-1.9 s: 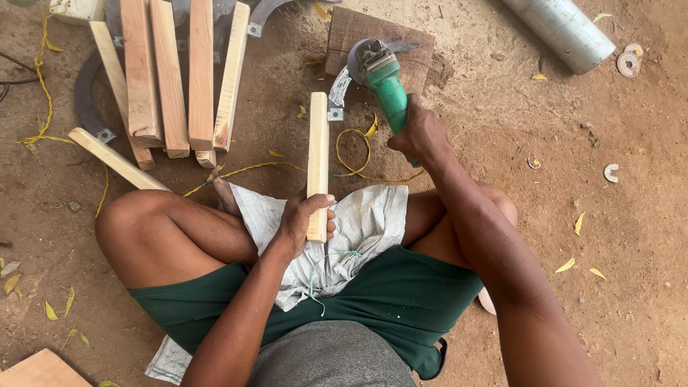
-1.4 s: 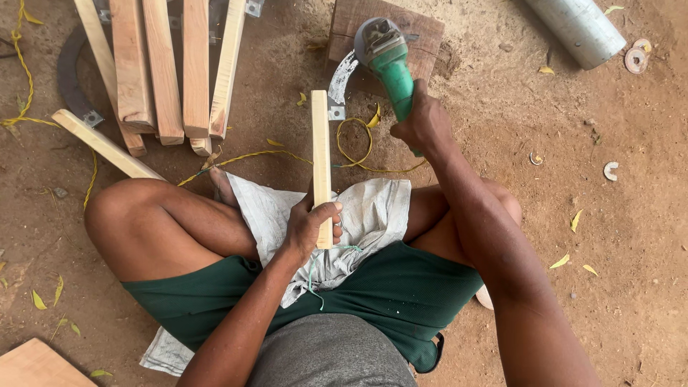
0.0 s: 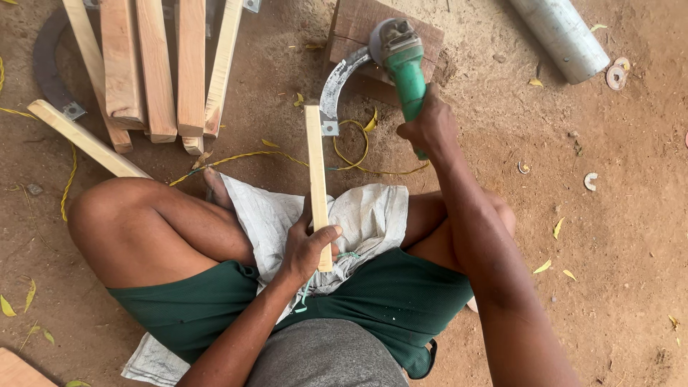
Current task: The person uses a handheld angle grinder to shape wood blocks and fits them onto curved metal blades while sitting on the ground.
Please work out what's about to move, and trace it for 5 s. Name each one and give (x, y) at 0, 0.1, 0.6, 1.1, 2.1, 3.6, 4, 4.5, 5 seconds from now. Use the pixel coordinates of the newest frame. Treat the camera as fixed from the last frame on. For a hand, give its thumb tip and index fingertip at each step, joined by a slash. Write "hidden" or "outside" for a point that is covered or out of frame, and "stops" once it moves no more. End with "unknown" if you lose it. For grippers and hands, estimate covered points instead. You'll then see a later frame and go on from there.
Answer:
green angle grinder: (409, 78) (426, 77) (390, 79) (368, 79) (440, 75) (422, 84) (433, 82) (424, 82) (424, 78)
wooden block with curved metal blade: (317, 177) (318, 181) (314, 183) (316, 181) (329, 171) (325, 171) (323, 171) (332, 169) (334, 164)
left hand: (338, 230)/(328, 203) (338, 234)/(320, 196) (333, 236)/(319, 203) (334, 231)/(329, 217) (337, 224)/(315, 180) (335, 224)/(326, 193) (333, 225)/(317, 186) (345, 209)/(335, 194) (350, 200)/(348, 192)
right hand: (407, 128)/(425, 97) (418, 124)/(439, 93) (400, 125)/(410, 93) (387, 125)/(392, 98) (433, 120)/(454, 88) (423, 129)/(441, 96) (430, 122)/(448, 91) (424, 121)/(443, 90) (415, 120)/(437, 92)

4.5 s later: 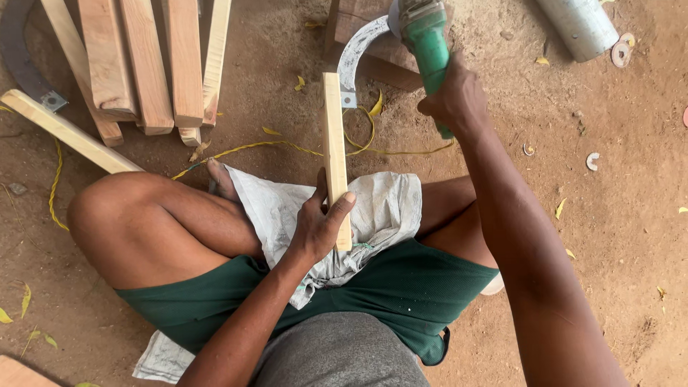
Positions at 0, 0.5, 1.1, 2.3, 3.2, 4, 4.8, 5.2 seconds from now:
green angle grinder: (431, 54) (432, 50) (412, 58) (392, 77) (402, 59) (385, 86) (375, 92) (384, 67)
wooden block with curved metal blade: (335, 153) (339, 149) (332, 150) (323, 167) (336, 174) (303, 162) (311, 178) (316, 174)
left hand: (350, 196)/(338, 178) (357, 188)/(353, 178) (336, 188)/(341, 199) (325, 200)/(334, 210) (337, 206)/(350, 216) (304, 203)/(312, 213) (313, 212)/(327, 220) (321, 213)/(333, 221)
right hand: (431, 97)/(452, 63) (421, 97)/(445, 66) (410, 106)/(427, 70) (396, 129)/(405, 93) (404, 111)/(417, 74) (394, 135)/(399, 96) (391, 139)/(392, 95) (387, 126)/(398, 84)

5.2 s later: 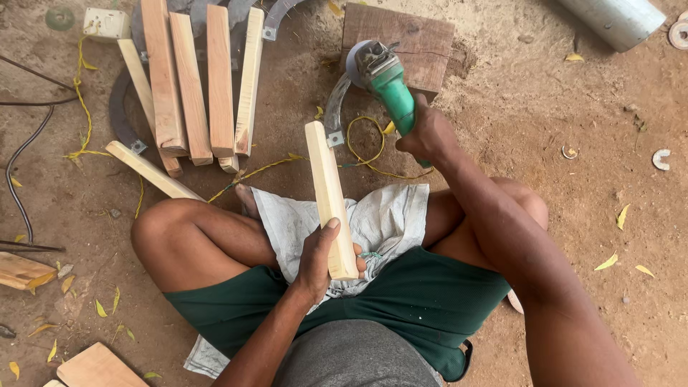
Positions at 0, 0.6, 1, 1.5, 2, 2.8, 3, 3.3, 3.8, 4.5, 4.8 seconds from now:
green angle grinder: (396, 98) (391, 103) (384, 107) (458, 49) (385, 79) (377, 90) (385, 87) (395, 88) (438, 78) stops
wooden block with curved metal blade: (329, 191) (329, 191) (329, 192) (262, 115) (225, 39) (244, 43) (242, 27) (244, 6) outside (300, 88) (302, 79)
left hand: (331, 224)/(348, 235) (331, 222)/(354, 233) (332, 223)/(350, 232) (273, 168)/(267, 122) (210, 37)/(197, 25) (222, 16)/(176, 6) (228, 17)/outside (236, 8)/outside outside (269, 74)/(274, 85) (279, 66)/(286, 82)
right hand: (403, 149)/(412, 112) (405, 146)/(414, 115) (403, 149)/(409, 117) (439, 103)/(455, 74) (387, 131)/(387, 95) (382, 141)/(381, 101) (385, 137)/(383, 102) (398, 136)/(399, 101) (433, 122)/(448, 96) (425, 122)/(438, 97) (427, 121)/(444, 95)

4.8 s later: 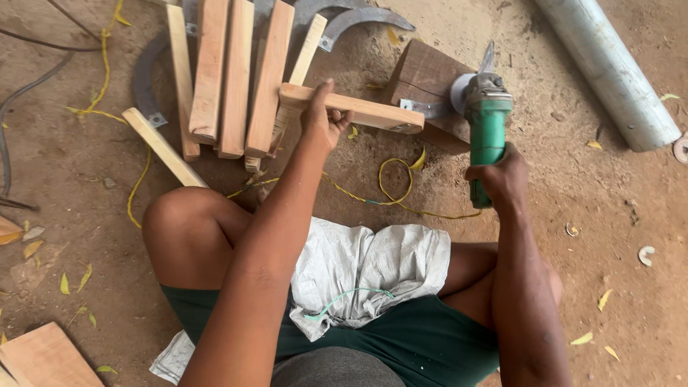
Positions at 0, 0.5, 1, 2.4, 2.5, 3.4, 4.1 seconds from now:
green angle grinder: (487, 133) (467, 121) (446, 129) (449, 126) (444, 126) (437, 130) (459, 142)
left hand: (333, 86)/(334, 102) (486, 146)/(475, 162) (469, 139)/(458, 138) (468, 133)/(463, 135) (463, 140)/(455, 140) (460, 147)/(451, 147) (481, 154)/(469, 154)
right hand: (469, 175)/(490, 152) (455, 164)/(475, 147) (489, 186)/(600, 107) (576, 226)/(621, 189) (573, 222)/(621, 184) (568, 205)/(644, 138) (577, 286)/outside

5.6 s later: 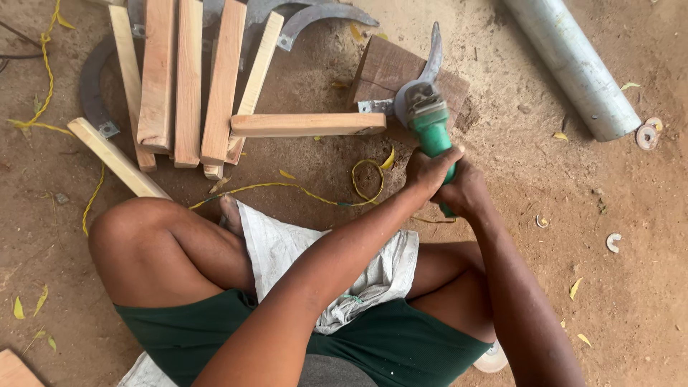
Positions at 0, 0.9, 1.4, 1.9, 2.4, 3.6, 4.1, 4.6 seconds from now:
green angle grinder: (433, 138) (441, 122) (445, 116) (431, 133) (436, 132) (422, 103) (423, 94) (423, 104)
left hand: (461, 150)/(453, 158) (469, 131)/(461, 135) (468, 128)/(464, 133) (460, 143)/(452, 146) (460, 143)/(452, 148) (449, 108)/(442, 114) (450, 99)/(447, 110) (448, 111)/(442, 117)
right hand: (426, 189)/(442, 168) (436, 170)/(451, 146) (436, 169)/(452, 147) (434, 186)/(444, 162) (438, 185)/(447, 167) (430, 157)/(439, 129) (430, 150)/(439, 123) (432, 164)/(442, 139)

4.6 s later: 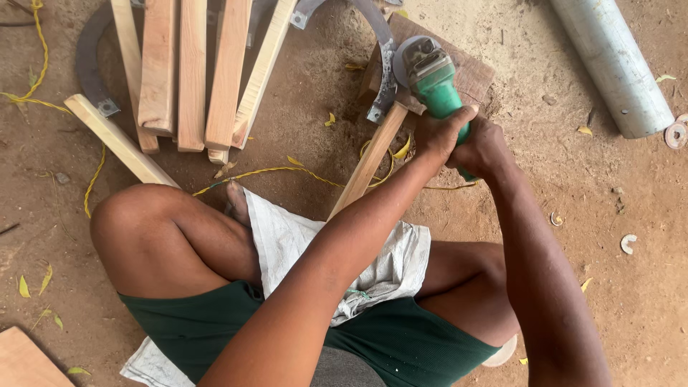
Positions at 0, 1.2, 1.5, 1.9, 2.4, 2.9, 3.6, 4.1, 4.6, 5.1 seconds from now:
green angle grinder: (443, 100) (455, 102) (509, 130) (554, 137) (560, 142) (524, 134) (465, 150) (461, 151) (502, 87) (482, 102)
wooden block with curved metal blade: (370, 161) (370, 161) (370, 161) (370, 161) (343, 160) (315, 128) (322, 128) (324, 132) (328, 125) (315, 117)
left hand: (470, 110)/(462, 115) (484, 127)/(473, 125) (481, 181)/(459, 150) (334, 166)/(362, 181) (312, 158)/(298, 158) (277, 107)/(272, 109) (315, 113)/(281, 101) (314, 112)/(282, 100) (314, 114)/(278, 102) (308, 109)/(278, 97)
right hand: (447, 165)/(459, 138) (435, 151)/(461, 130) (475, 163)/(482, 145) (501, 168)/(517, 150) (507, 172)/(523, 151) (481, 175)/(503, 152) (452, 195)/(473, 164) (453, 199)/(470, 167) (487, 138)/(503, 113) (476, 144)/(493, 116)

